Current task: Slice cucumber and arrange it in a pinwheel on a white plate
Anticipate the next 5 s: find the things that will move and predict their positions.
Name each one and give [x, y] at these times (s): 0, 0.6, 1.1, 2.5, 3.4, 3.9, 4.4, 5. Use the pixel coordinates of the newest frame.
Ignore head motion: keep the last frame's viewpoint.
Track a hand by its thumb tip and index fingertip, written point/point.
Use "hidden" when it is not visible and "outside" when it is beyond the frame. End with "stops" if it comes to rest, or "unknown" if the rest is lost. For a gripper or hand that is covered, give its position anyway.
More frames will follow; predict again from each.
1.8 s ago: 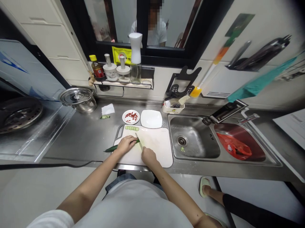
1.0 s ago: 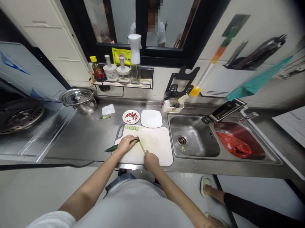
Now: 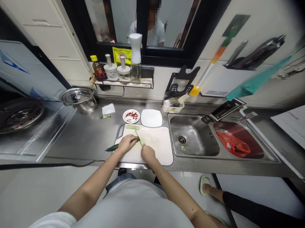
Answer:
black-handled kitchen knife: [141, 142] [145, 151] [142, 143] [153, 150] [156, 152] [157, 153] [157, 154] [153, 147]
round cucumber slice: hidden hidden hidden [144, 142] [139, 131] [139, 128] stops
left hand: [136, 140]/[139, 138] [137, 140]/[139, 138] [136, 140]/[138, 138] [135, 132]/[136, 131] [137, 131]/[138, 129] [137, 127]/[138, 126] [137, 129]/[138, 128] [132, 134]/[133, 132]
right hand: [145, 149]/[143, 148] [149, 157]/[147, 157] [145, 149]/[144, 149] [159, 157]/[158, 148] [161, 159]/[160, 151] [163, 160]/[161, 152] [163, 160]/[161, 153] [158, 153]/[157, 151]

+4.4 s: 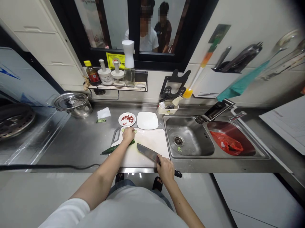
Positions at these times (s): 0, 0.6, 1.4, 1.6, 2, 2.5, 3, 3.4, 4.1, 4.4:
black-handled kitchen knife: [153, 156] [149, 150] [138, 143] [137, 144] [139, 147] [138, 145] [138, 146] [136, 143] [136, 144] [138, 147]
left hand: [133, 131]/[134, 131] [128, 137]/[129, 135] [132, 141]/[134, 140] stops
right hand: [159, 162]/[157, 155] [154, 155]/[153, 153] [141, 148]/[141, 150] [141, 149]/[141, 150] [143, 153]/[142, 153] [142, 151]/[141, 151] [142, 151]/[140, 151] [140, 149]/[139, 148] [141, 150]/[139, 150] [142, 152]/[140, 152]

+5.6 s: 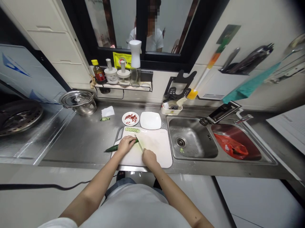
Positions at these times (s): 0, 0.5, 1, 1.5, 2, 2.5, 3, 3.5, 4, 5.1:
long green cucumber: [117, 148] [117, 148] [117, 148] [117, 147] [119, 146] [119, 146] [119, 146] [119, 146] [119, 146] [126, 144]
black-handled kitchen knife: [142, 147] [140, 144] [145, 153] [148, 153] [153, 148] [154, 149] [155, 150] [155, 150] [155, 149] [156, 143]
round cucumber slice: hidden hidden hidden [140, 140] [145, 141] [145, 140] [141, 132] stops
left hand: [135, 140]/[137, 139] [135, 140]/[137, 139] [135, 140]/[137, 139] [135, 139]/[136, 138] [140, 135]/[141, 133] [143, 139]/[143, 139] [138, 132]/[139, 131] [137, 131]/[138, 130] [140, 131]/[138, 130] [129, 143]/[128, 138]
right hand: [146, 153]/[144, 153] [144, 151]/[142, 150] [149, 159]/[148, 159] [153, 159]/[151, 159] [161, 153]/[158, 145] [160, 153]/[158, 146] [161, 157]/[158, 149] [161, 156]/[158, 149] [161, 153]/[159, 149] [160, 149]/[159, 149]

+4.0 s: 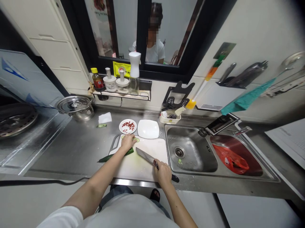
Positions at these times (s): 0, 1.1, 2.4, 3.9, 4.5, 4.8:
long green cucumber: [115, 156] [121, 154] [103, 146] [101, 151] stops
black-handled kitchen knife: [152, 160] [152, 154] [150, 155] stops
round cucumber slice: [138, 140] [137, 140] [137, 140] [138, 139] [137, 140] [135, 146]
left hand: [136, 140]/[135, 139] [124, 153]/[123, 147] [105, 149]/[103, 145] [136, 140]/[137, 139] [135, 140]/[137, 139] [134, 145]/[135, 144]
right hand: [157, 166]/[155, 160] [156, 161]/[155, 160] stops

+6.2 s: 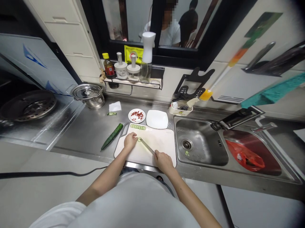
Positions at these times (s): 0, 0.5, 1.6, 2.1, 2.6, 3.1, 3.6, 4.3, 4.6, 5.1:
black-handled kitchen knife: [151, 150] [151, 149] [149, 148] [149, 148] [150, 147] [157, 150] stops
round cucumber slice: [139, 139] [139, 140] [139, 140] [139, 140] [140, 140] [140, 139] [135, 134] hidden hidden hidden
left hand: [136, 138]/[136, 136] [136, 138]/[136, 136] [137, 138]/[136, 135] [137, 138]/[136, 135] [136, 138]/[136, 136] [138, 140]/[139, 138] [133, 134]/[134, 133] [134, 130]/[135, 127] [143, 129]/[143, 125] [143, 130]/[143, 128]

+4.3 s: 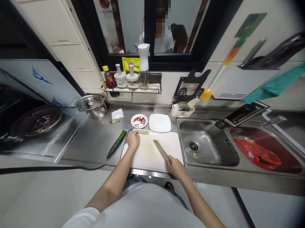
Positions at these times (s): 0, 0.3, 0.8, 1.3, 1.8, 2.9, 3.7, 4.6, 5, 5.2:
black-handled kitchen knife: [163, 153] [163, 154] [163, 153] [163, 153] [160, 154] [158, 155] [158, 156] [157, 154] stops
round cucumber slice: [148, 133] [147, 132] [148, 135] [147, 143] stops
left hand: [137, 136]/[138, 133] [147, 134]/[146, 130] [146, 135]/[146, 133] [147, 142]/[149, 144] [144, 144]/[144, 143] stops
right hand: [168, 158]/[167, 162] [167, 159]/[167, 161] [167, 159]/[167, 161] [167, 158]/[167, 161] [165, 160]/[165, 162] [166, 161]/[163, 161] [165, 162]/[164, 162] [165, 161]/[163, 161] stops

